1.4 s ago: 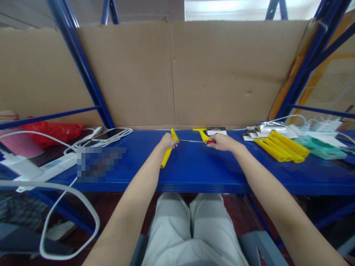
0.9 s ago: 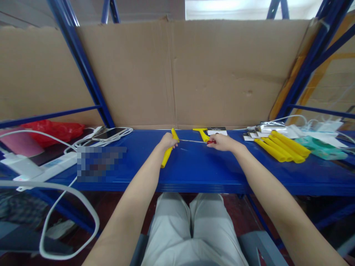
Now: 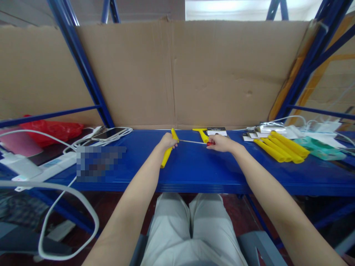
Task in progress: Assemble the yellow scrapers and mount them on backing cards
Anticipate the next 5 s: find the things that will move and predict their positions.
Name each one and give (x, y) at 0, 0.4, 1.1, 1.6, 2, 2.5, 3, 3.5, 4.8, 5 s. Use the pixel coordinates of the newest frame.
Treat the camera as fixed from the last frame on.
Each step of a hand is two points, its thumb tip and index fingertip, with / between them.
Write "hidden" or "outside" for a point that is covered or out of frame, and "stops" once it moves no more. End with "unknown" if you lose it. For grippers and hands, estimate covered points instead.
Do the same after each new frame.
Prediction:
yellow T-shaped scraper: (170, 148) (170, 147) (170, 148) (169, 148) (169, 148) (170, 148) (170, 148) (170, 148) (185, 140) (187, 140)
red-handled screwdriver: (206, 143) (206, 144) (206, 144) (206, 144) (206, 145) (206, 145) (207, 145) (209, 144) (215, 146) (215, 145)
left hand: (177, 143)/(178, 144) (177, 143)/(178, 145) (177, 143)/(178, 144) (177, 143)/(178, 144) (177, 143)/(178, 144) (177, 143)/(178, 144) (177, 143)/(178, 144) (177, 143)/(178, 145) (185, 142)/(191, 134) (187, 142)/(194, 136)
right hand: (208, 147)/(209, 145) (207, 146)/(209, 148) (207, 148)/(209, 147) (207, 148)/(209, 147) (207, 148)/(209, 148) (207, 149)/(209, 148) (207, 148)/(209, 148) (211, 147)/(212, 146) (218, 150)/(217, 147) (217, 150)/(216, 146)

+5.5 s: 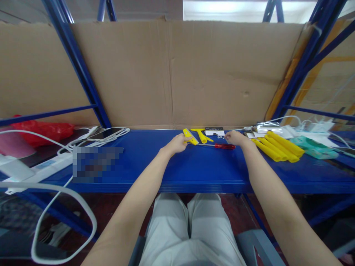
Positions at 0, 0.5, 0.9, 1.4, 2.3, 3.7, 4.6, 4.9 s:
left hand: (186, 143)/(192, 138) (187, 143)/(193, 138) (187, 145)/(194, 139) (188, 145)/(195, 139) (189, 144)/(196, 138) (189, 145)/(197, 139) (190, 143)/(195, 132) (189, 142)/(198, 134)
right hand: (228, 138)/(223, 138) (222, 139)/(218, 137) (221, 140)/(216, 138) (218, 142)/(221, 142) (208, 133)/(208, 135) (196, 140)/(198, 142) (199, 136)/(200, 136) (199, 135)/(203, 136)

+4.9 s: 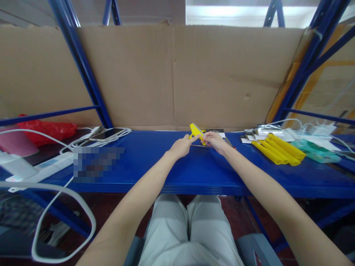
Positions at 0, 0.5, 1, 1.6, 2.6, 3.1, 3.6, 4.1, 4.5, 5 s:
yellow T-shaped scraper: (192, 137) (186, 139) (182, 144) (186, 146) (186, 144) (187, 144) (187, 144) (187, 145) (187, 147) (187, 148)
left hand: (189, 144)/(198, 136) (189, 139)/(194, 128) (187, 140)/(184, 130) (193, 142)/(192, 130) (194, 139)/(194, 128) (194, 139)/(193, 128) (194, 139)/(193, 127) (194, 141)/(195, 132) stops
right hand: (200, 137)/(204, 137) (213, 129)/(210, 130) (225, 141)/(220, 139) (222, 141)/(220, 140) (221, 143)/(220, 142) (222, 143)/(220, 142) (221, 143)/(222, 145) (212, 132)/(213, 134) (201, 133)/(203, 135) (200, 133)/(203, 135)

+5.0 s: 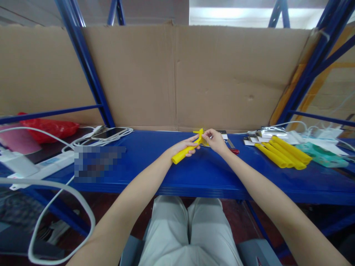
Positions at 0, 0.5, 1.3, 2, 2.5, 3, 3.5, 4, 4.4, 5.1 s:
yellow T-shaped scraper: (189, 149) (189, 149) (188, 148) (189, 148) (190, 147) (187, 147) (178, 144) stops
red-handled screwdriver: (225, 150) (225, 150) (225, 150) (225, 150) (225, 150) (225, 150) (216, 148) (216, 144) (217, 140) (216, 140)
left hand: (198, 145)/(199, 134) (198, 146)/(199, 134) (197, 145)/(201, 133) (198, 143)/(200, 131) (198, 144)/(199, 132) (194, 142)/(194, 131) (183, 139)/(181, 130) stops
right hand: (202, 134)/(205, 136) (201, 134)/(205, 136) (201, 132)/(208, 133) (202, 132)/(205, 127) (201, 133)/(204, 130) (209, 133)/(210, 131) (218, 151)/(219, 151) (218, 147)/(220, 146) (217, 144)/(220, 141) (217, 144)/(219, 141)

